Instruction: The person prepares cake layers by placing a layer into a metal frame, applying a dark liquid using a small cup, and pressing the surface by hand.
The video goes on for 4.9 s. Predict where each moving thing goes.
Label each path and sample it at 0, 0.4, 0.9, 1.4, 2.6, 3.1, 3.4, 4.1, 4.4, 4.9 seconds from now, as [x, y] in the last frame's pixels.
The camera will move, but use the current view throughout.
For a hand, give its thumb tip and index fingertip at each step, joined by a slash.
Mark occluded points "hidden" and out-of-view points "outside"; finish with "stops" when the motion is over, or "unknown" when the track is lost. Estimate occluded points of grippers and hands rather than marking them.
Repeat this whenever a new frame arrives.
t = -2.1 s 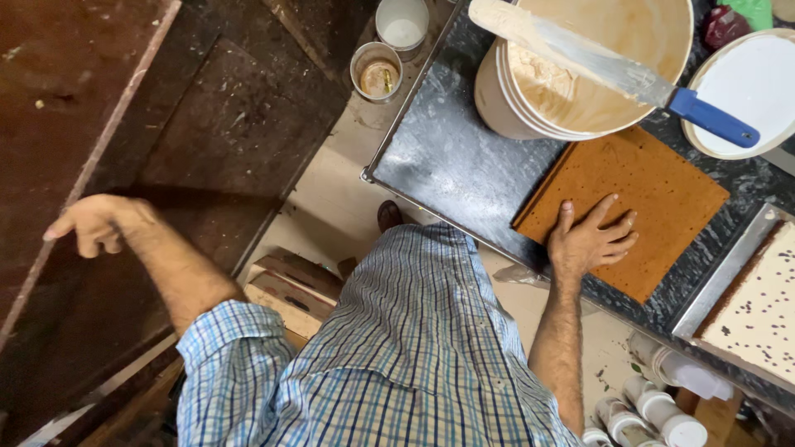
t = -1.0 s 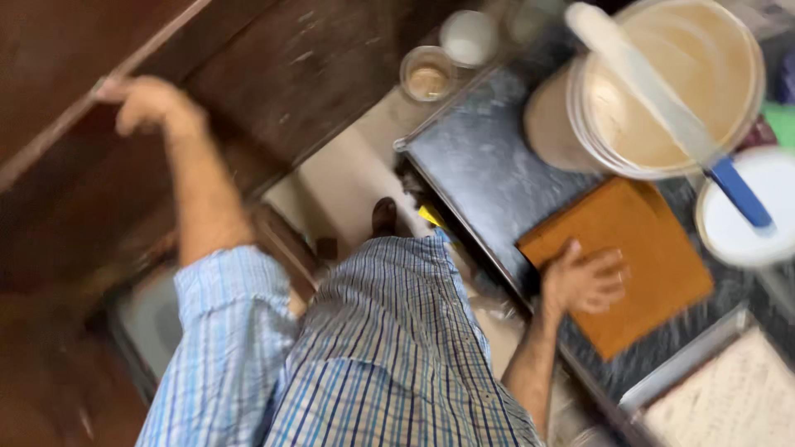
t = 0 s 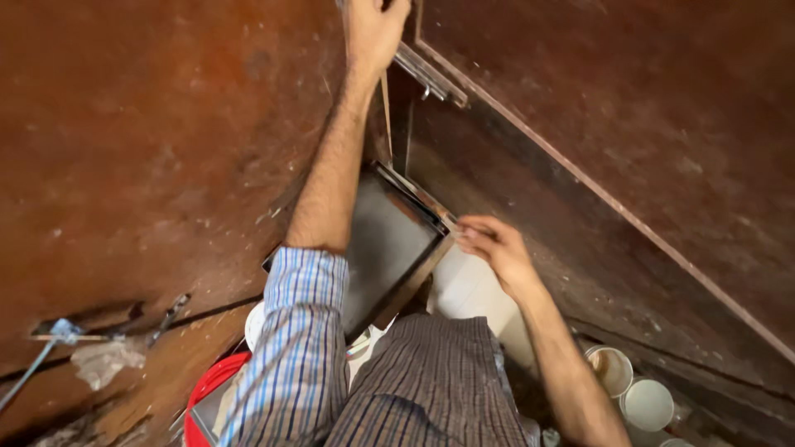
left hand: outside outside [382, 11]/outside [199, 54]/[140, 12] outside/[615, 444] outside outside outside outside outside
right hand: [469, 233]/[462, 220] [429, 110]/[426, 109] [397, 79]/[381, 91] [341, 170]/[342, 169] outside outside outside outside outside outside

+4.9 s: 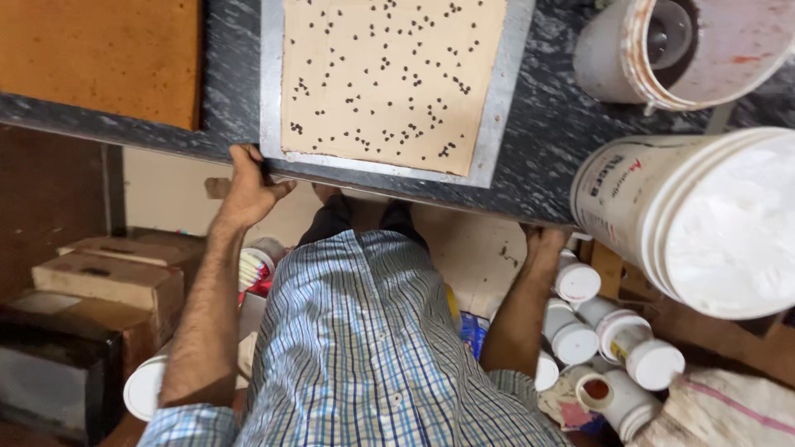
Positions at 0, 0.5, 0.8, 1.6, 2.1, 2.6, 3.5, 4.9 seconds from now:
square brown sponge cake layer: [97, 43] [97, 43] [97, 43] [97, 43] [97, 43] [97, 43] [97, 43] [79, 33]
left hand: [293, 181]/[258, 156] [292, 185]/[260, 156] [294, 191]/[260, 161] [290, 193]/[258, 161] [290, 193]/[260, 159] [292, 196]/[263, 159] [283, 192]/[252, 159] outside
right hand: [545, 202]/[550, 196] [484, 193]/[487, 183] [467, 109]/[469, 103] [463, 17]/[466, 13] outside [374, 103]/[367, 96] [289, 62]/[280, 56] [116, 62]/[132, 29]

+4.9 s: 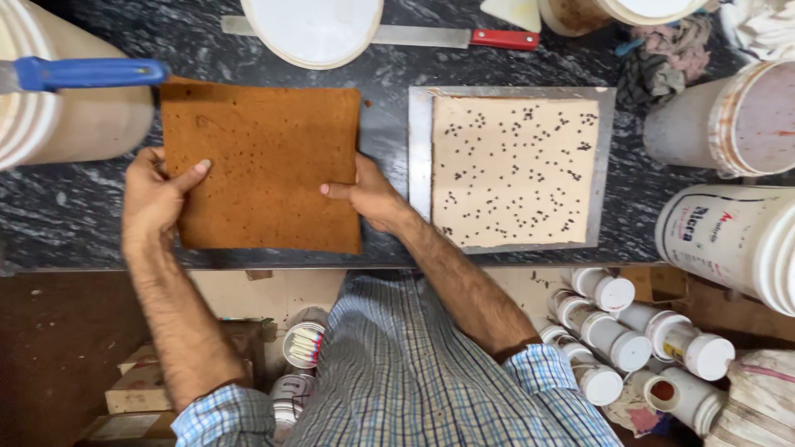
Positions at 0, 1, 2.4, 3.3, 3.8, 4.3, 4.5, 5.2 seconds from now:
square brown sponge cake layer: [263, 165] [627, 181] [558, 175] [556, 183] [550, 193] [539, 194] [543, 192] [570, 196]
left hand: [204, 161]/[186, 152] [562, 193]/[538, 173] [610, 200]/[600, 146] [645, 189]/[632, 138] [650, 207]/[632, 151] [634, 248]/[615, 188] [613, 238]/[593, 176] [528, 217]/[519, 194]
right hand: [323, 190]/[322, 157] [696, 204]/[701, 167] [635, 235]/[642, 227] [638, 236]/[645, 222] [634, 245]/[642, 228] [629, 172]/[637, 144] [608, 191]/[600, 170] [540, 259]/[548, 258]

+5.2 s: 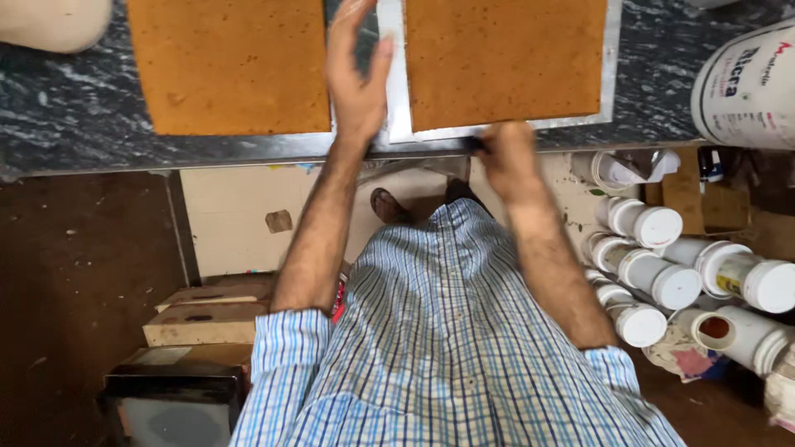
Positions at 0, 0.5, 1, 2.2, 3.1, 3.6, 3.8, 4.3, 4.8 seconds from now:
square brown sponge cake layer: [503, 52] [466, 32] [476, 7] [516, 14] [520, 31] [534, 17] [535, 13] [510, 53] [510, 53]
left hand: [390, 39]/[372, 6] [258, 149]/[242, 138] [320, 73]/[300, 60] [572, 24]/outside outside outside outside outside [523, 107]/[502, 30]
right hand: [477, 137]/[484, 134] [390, 14]/outside [429, 95]/[409, 85] outside [536, 46]/outside outside outside [793, 123]/outside [672, 136]/[706, 95]

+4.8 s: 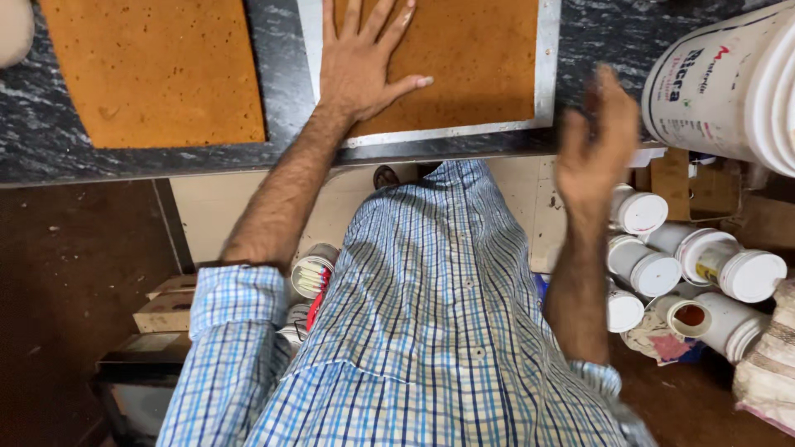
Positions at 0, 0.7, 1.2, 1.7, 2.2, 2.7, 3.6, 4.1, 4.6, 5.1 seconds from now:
left hand: [428, 84]/[406, 2] [423, 91]/[403, 7] [438, 90]/[406, 4] [439, 98]/outside [471, 84]/outside [523, 79]/outside outside outside outside [361, 71]/[352, 55]
right hand: [577, 118]/[601, 75] [448, 129]/[443, 35] [461, 67]/[457, 10] [445, 78]/[461, 4] [587, 137]/[589, 120] [634, 138]/[646, 120] outside outside outside outside

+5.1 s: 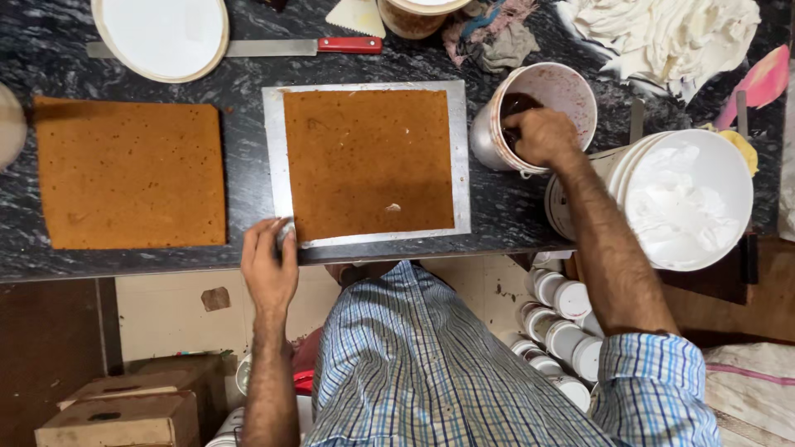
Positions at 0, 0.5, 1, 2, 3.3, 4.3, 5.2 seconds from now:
small clear plastic cup: [518, 123] [529, 118] [545, 124] [364, 190] [339, 112] [466, 101] [343, 99]
left hand: [292, 232]/[284, 220] [286, 233]/[277, 219] [304, 236]/[267, 215] [344, 232]/[287, 183] [347, 174]/[294, 132] [455, 235]/[419, 159] [336, 170]/[267, 120]
right hand: [522, 140]/[506, 124] [554, 123]/[546, 96] [570, 136]/[563, 104] [374, 185]/[368, 166] [350, 97]/[344, 92] [490, 100]/[485, 81] [360, 85]/[363, 92]

